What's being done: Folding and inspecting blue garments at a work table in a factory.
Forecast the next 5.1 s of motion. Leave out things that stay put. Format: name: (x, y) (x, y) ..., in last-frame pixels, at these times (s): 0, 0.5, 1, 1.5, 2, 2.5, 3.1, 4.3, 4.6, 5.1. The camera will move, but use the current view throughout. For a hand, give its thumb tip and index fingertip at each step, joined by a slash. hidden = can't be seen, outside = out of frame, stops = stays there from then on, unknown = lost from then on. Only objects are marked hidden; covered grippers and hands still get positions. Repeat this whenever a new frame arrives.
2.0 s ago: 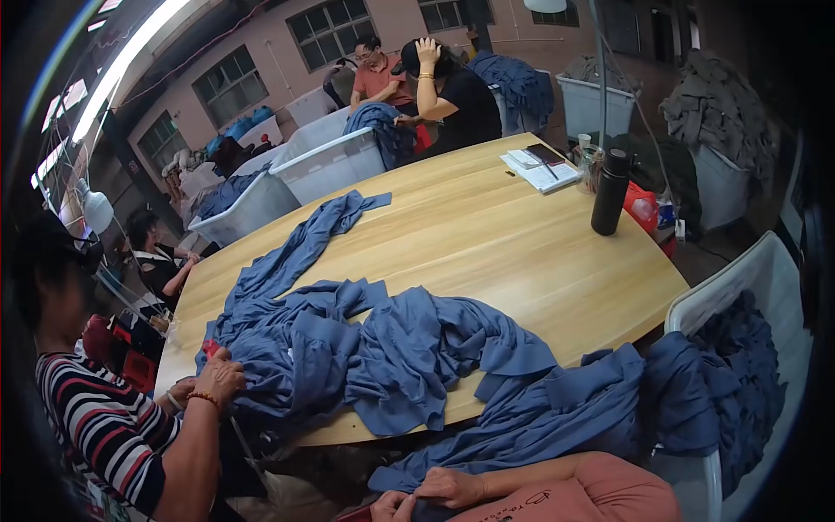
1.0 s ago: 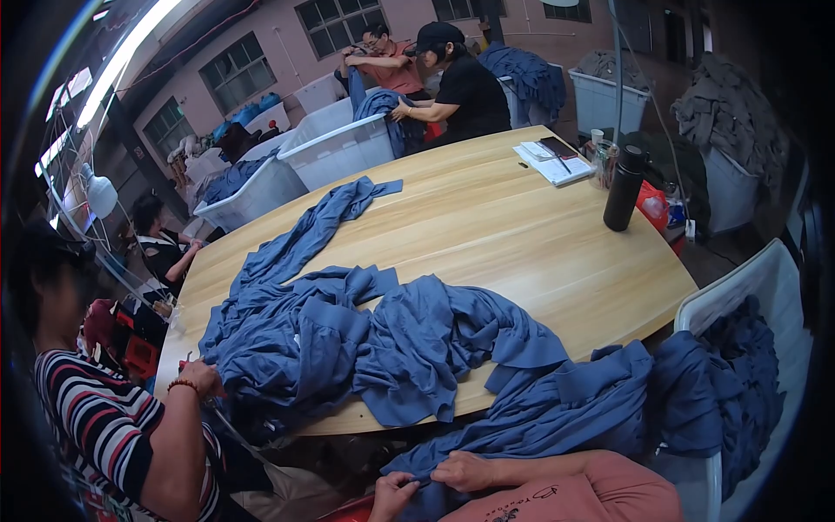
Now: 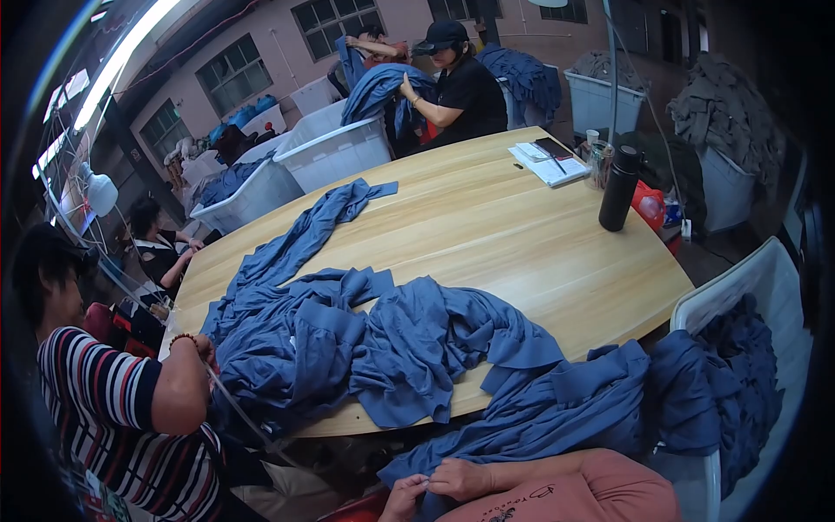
blue long-sleeved shirt: (538, 416) (534, 422) (516, 427) (535, 418) (534, 417) (529, 424) (534, 428) (550, 391) hidden hidden
blue long-sleeved shirt: (424, 339) (424, 339) (424, 339) (424, 339) (424, 339) (424, 339) (397, 384) (501, 464) (524, 460) (507, 456)
left hand: (424, 485)/(428, 480) (426, 484)/(429, 480) (434, 482)/(437, 481) (431, 486)/(432, 480) (432, 488)/(432, 485) (428, 488)/(429, 486) (436, 421)/(436, 396) (315, 457)/(310, 451) (426, 496)/(397, 481) (402, 518)/(405, 515)
right hand: (438, 492)/(436, 488) (439, 492)/(437, 488) (448, 491)/(441, 489) (440, 488)/(435, 485) (446, 487)/(437, 487) (436, 482)/(439, 479) (438, 473)/(434, 466) (599, 483)/(562, 486) (611, 511)/outside (541, 445)/(533, 418)

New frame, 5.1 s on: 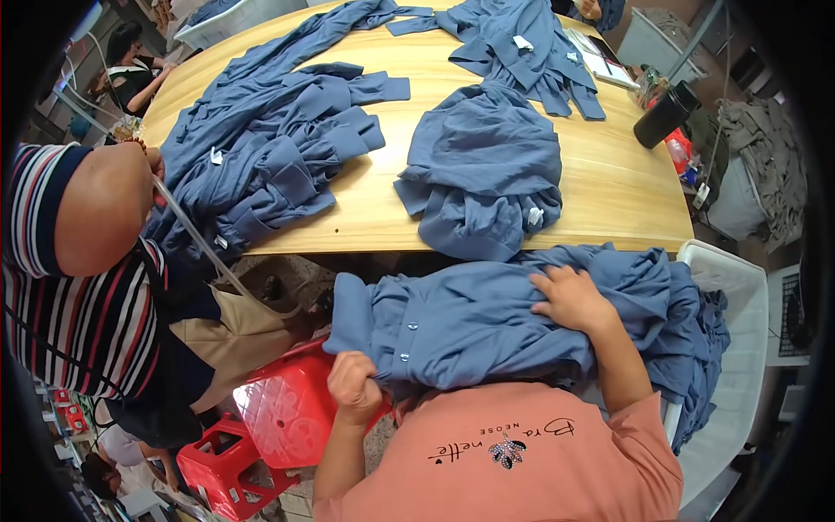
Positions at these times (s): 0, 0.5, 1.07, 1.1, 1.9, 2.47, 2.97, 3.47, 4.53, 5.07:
blue long-sleeved shirt: (489, 320) (538, 303) (548, 291) (547, 288) (549, 287) (544, 287) (550, 288) (556, 286) (548, 290) (556, 290)
left hand: (368, 374)/(375, 371) (374, 358)/(379, 353) (399, 301)/(408, 292) (397, 303)/(405, 293) (406, 322)/(406, 321) (392, 315)/(395, 304) (404, 319)/(402, 310) (404, 322)/(408, 319) (389, 326)/(393, 324) (414, 320)/(417, 309)
right hand: (537, 316)/(534, 281) (446, 335)/(433, 322) (411, 330)/(411, 326) (410, 330)/(410, 327) (410, 326)/(404, 315) (408, 335)/(402, 325) (417, 310)/(417, 298) (414, 340)/(409, 329) (415, 344)/(409, 334) (419, 333)/(409, 327)

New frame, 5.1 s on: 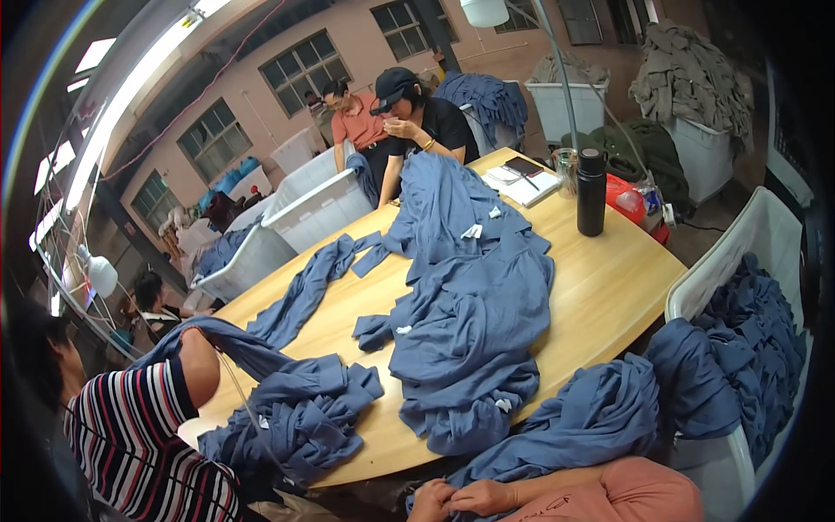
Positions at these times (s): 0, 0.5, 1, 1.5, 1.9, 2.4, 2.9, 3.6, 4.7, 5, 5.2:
blue long-sleeved shirt: (568, 428) (568, 426) (573, 423) (574, 422) (572, 424) (575, 423) (572, 424) (557, 428) (557, 439) (547, 446) (536, 456)
left hand: (458, 500)/(458, 491) (448, 503)/(443, 501) (435, 508)/(437, 506) (446, 506)/(448, 504) (454, 507)/(457, 504) (457, 504)/(463, 501) (454, 503)/(460, 500) (459, 503)/(458, 500) (461, 497)/(458, 496) (456, 494)/(452, 496) (443, 496)/(436, 495)
right hand: (461, 508)/(449, 508) (460, 508)/(451, 506) (459, 504)/(450, 502) (458, 514)/(444, 512) (458, 516)/(447, 515) (457, 517)/(449, 516) (464, 508)/(459, 505) (465, 504)/(458, 501) (466, 491)/(468, 488) (471, 482)/(474, 480) (471, 478)/(469, 474)

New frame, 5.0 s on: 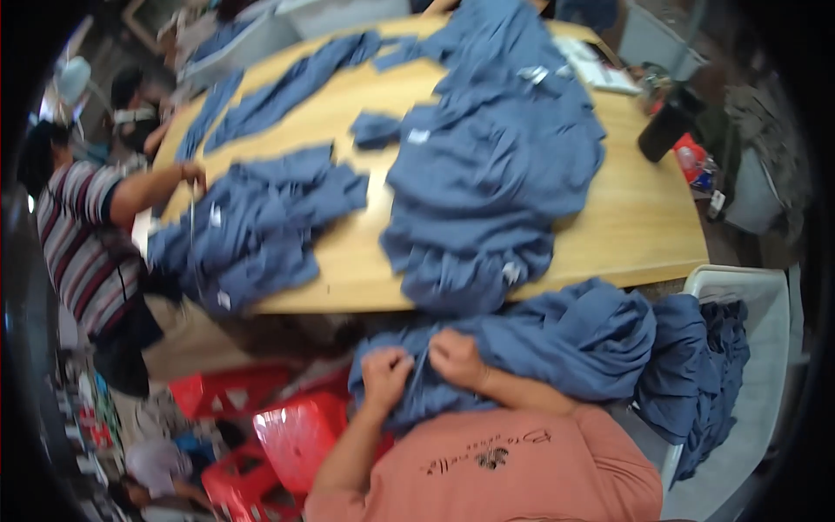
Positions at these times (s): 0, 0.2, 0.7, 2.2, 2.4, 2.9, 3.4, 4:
blue long-sleeved shirt: (522, 346) (509, 352) (504, 352) (523, 339) (523, 338) (523, 337) (524, 339) (515, 348)
left hand: (410, 361)/(405, 362) (395, 359)/(388, 355) (391, 373)/(389, 367) (408, 375)/(409, 376) (409, 377)/(409, 374) (407, 377)/(405, 372) (406, 371)/(404, 371) (403, 374)/(396, 372)
right hand: (432, 354)/(436, 353) (432, 349)/(432, 344) (421, 393)/(408, 393) (417, 386)/(416, 383) (418, 385)/(422, 383) (414, 378)/(410, 371) (414, 375)/(415, 369) (426, 359)/(429, 358)

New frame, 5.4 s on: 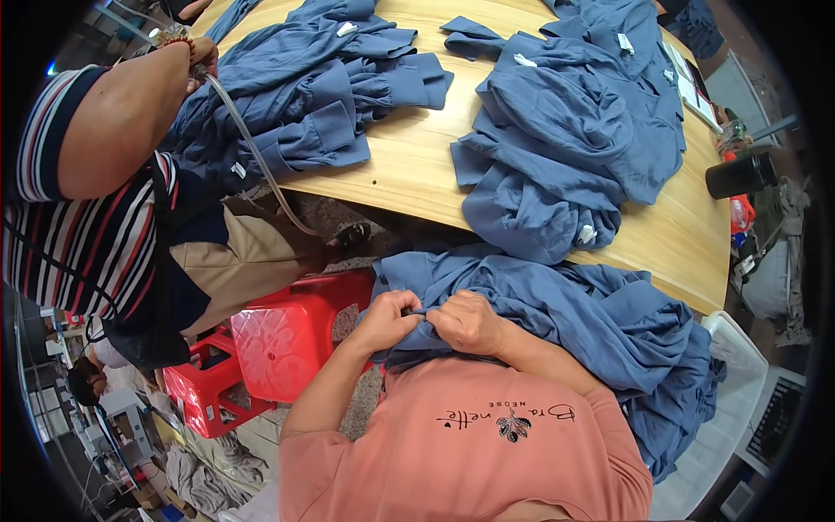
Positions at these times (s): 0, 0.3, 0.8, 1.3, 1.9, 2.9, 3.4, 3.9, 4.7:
blue long-sleeved shirt: (535, 307) (535, 305) (549, 309) (564, 311) (566, 311) (691, 347) stops
blue long-sleeved shirt: (574, 117) (574, 117) (574, 117) (574, 117) (574, 117) (554, 216) (532, 200) (437, 23) (534, 338)
left hand: (418, 317)/(417, 314) (421, 316)/(422, 313) (423, 310)/(427, 312) (418, 307)/(418, 303) (415, 307)/(419, 304) (549, 308)/(558, 284) (617, 162)/(612, 161) unknown
right hand: (439, 325)/(433, 319) (438, 328)/(432, 322) (436, 327)/(436, 322) (433, 311)/(430, 306) (425, 307)/(429, 303) (453, 273)/(456, 263) (498, 249)/(506, 242) (426, 300)/(416, 269) (680, 402)/(670, 368)

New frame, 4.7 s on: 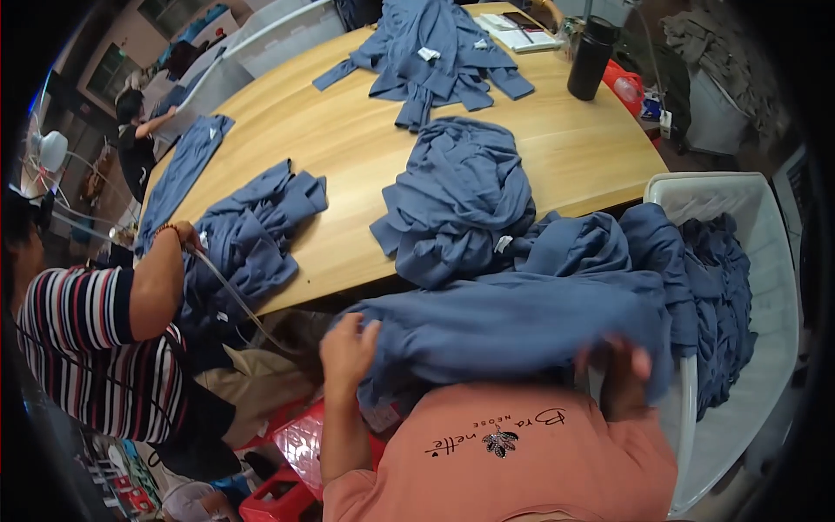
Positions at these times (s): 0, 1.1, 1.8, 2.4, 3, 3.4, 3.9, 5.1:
blue long-sleeved shirt: (502, 329) (501, 318) (509, 305) (510, 307) (531, 296) (534, 294) (527, 298) (515, 314)
left hand: (365, 332)/(353, 326) (392, 338)/(392, 331) (402, 325)/(403, 318) (396, 338)/(399, 329) (413, 308)/(414, 306) (360, 274)/(365, 270) (388, 336)/(390, 331) (381, 326)/(378, 325)
right hand: (662, 274)/(621, 258) (424, 347)/(419, 341) (421, 338)/(412, 335) (421, 343)/(419, 341) (419, 326)/(423, 323) (410, 321)/(414, 317) (404, 321)/(407, 317) (422, 319)/(413, 309)

